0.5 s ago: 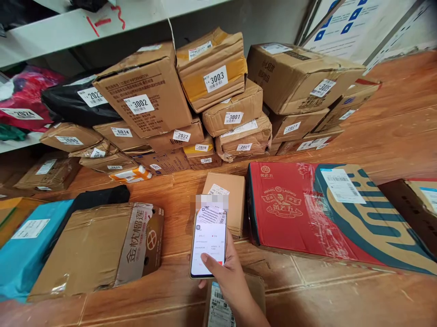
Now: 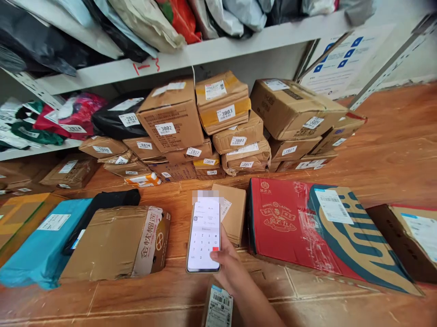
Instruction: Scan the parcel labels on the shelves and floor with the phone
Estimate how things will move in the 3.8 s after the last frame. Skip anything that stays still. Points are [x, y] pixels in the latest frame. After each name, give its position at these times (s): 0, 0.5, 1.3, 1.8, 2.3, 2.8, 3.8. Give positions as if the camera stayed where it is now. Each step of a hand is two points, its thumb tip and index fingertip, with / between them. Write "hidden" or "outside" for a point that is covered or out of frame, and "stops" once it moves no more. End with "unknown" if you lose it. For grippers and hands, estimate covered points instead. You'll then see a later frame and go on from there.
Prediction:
smartphone: [204, 234] [200, 234] [197, 264] [200, 272] [196, 275] stops
right hand: [208, 253]/[207, 220] [197, 253]/[200, 215] [200, 284]/[198, 241] [200, 263]/[198, 251] [206, 283]/[197, 251] [206, 296]/[197, 246] [199, 312]/[197, 248]

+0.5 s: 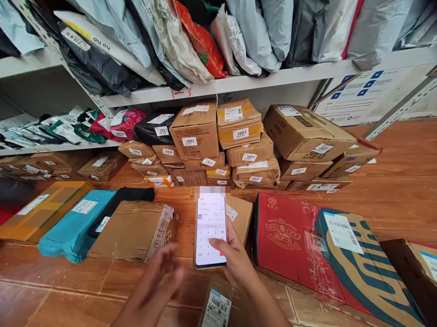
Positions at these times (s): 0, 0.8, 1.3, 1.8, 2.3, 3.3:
smartphone: [211, 229] [204, 257] [206, 266] [202, 267] stops
left hand: [182, 247]/[182, 238] [193, 259]/[194, 247] [197, 265]/[198, 255] [193, 265]/[197, 253] [192, 266]/[197, 253] [193, 264]/[196, 257]
right hand: [209, 242]/[212, 215] [206, 273]/[206, 239] [208, 255]/[206, 248] [211, 275]/[204, 248] [210, 285]/[205, 244] [204, 294]/[205, 245]

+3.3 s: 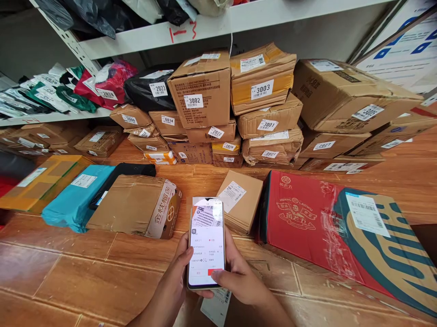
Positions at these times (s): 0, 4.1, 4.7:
smartphone: [206, 243] outside outside
left hand: [197, 241]/[200, 233] outside outside
right hand: [210, 274]/[211, 221] outside outside/[222, 310]

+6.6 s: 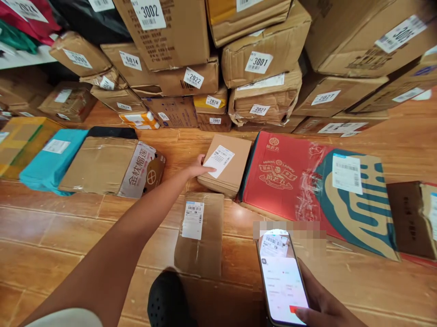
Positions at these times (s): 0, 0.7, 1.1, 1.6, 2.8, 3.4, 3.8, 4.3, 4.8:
smartphone: [283, 277] [281, 270] [266, 263] [267, 262] [248, 257] [254, 262] stops
small tan cardboard box with white label: [225, 164] [237, 168] stops
taped flat brown cardboard box with blue-white label: [200, 233] [199, 232] [200, 232] [187, 229] [179, 218] stops
left hand: [215, 169]/[206, 155] [223, 249]/[230, 230] [211, 281]/[222, 267] [192, 283]/[202, 271] [239, 243]/[244, 240] [245, 259]/[253, 249] [244, 260]/[252, 245] [243, 266]/[251, 250] [245, 269]/[250, 244]
right hand: [294, 304]/[277, 248] [289, 294]/[275, 242] [274, 288]/[259, 236] [278, 296]/[262, 237] [261, 272]/[252, 238] [262, 253]/[254, 234] [269, 275]/[257, 245] [269, 288]/[253, 242] [268, 286]/[255, 246]

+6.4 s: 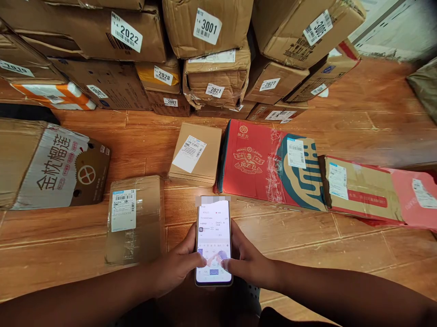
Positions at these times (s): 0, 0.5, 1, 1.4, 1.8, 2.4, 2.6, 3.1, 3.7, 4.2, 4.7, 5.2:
left hand: [208, 261]/[211, 225] [207, 264]/[212, 226] [207, 264]/[211, 227] [203, 267]/[212, 226] [203, 285]/[215, 227] [203, 259]/[211, 224] [200, 265]/[210, 225] [202, 264]/[211, 226] [201, 267]/[211, 226] [200, 263]/[210, 227] [201, 268]/[209, 224] [213, 266]/[209, 222]
right hand: [221, 265]/[216, 227] [225, 263]/[216, 229] [227, 255]/[217, 227] [221, 256]/[215, 227] [221, 257]/[215, 227] [224, 263]/[215, 226] [226, 256]/[215, 226] [227, 244]/[215, 225] [225, 240]/[215, 224] [227, 249]/[215, 224] [227, 251]/[214, 224] [229, 253]/[213, 223]

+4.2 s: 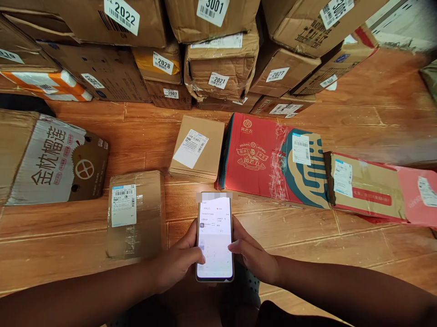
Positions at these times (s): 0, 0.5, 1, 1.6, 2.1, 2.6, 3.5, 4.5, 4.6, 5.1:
smartphone: [215, 239] [215, 237] [214, 237] [214, 238] [214, 238] [213, 238] [216, 242] [214, 219] [211, 212] [192, 220]
taped flat brown cardboard box with blue-white label: [136, 214] [136, 214] [136, 214] [136, 214] [136, 214] [136, 214] [142, 223] [156, 173] [155, 171] [142, 169]
left hand: [202, 261]/[212, 223] [203, 266]/[211, 221] [215, 264]/[211, 219] [208, 267]/[212, 220] [201, 254]/[213, 218] [202, 256]/[211, 219] [124, 267]/[139, 231] [143, 203]/[143, 173] [143, 203]/[143, 173] [128, 127]/[182, 170]
right hand: [229, 247]/[217, 221] [230, 249]/[216, 221] [232, 251]/[215, 220] [227, 256]/[215, 222] [219, 269]/[213, 220] [218, 268]/[213, 222] [215, 264]/[218, 214] [215, 242]/[216, 195] [212, 243]/[211, 192] unknown

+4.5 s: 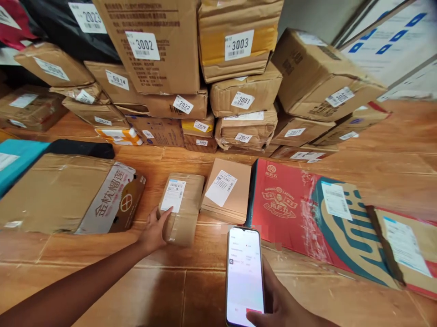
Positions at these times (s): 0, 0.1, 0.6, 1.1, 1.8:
smartphone: [244, 277] [241, 268] [257, 291] hidden hidden
left hand: [165, 240]/[170, 208] [166, 240]/[170, 208] [204, 199]/[227, 226] unknown
right hand: [250, 312]/[243, 244] [247, 313]/[238, 241] [308, 248]/[238, 231] unknown

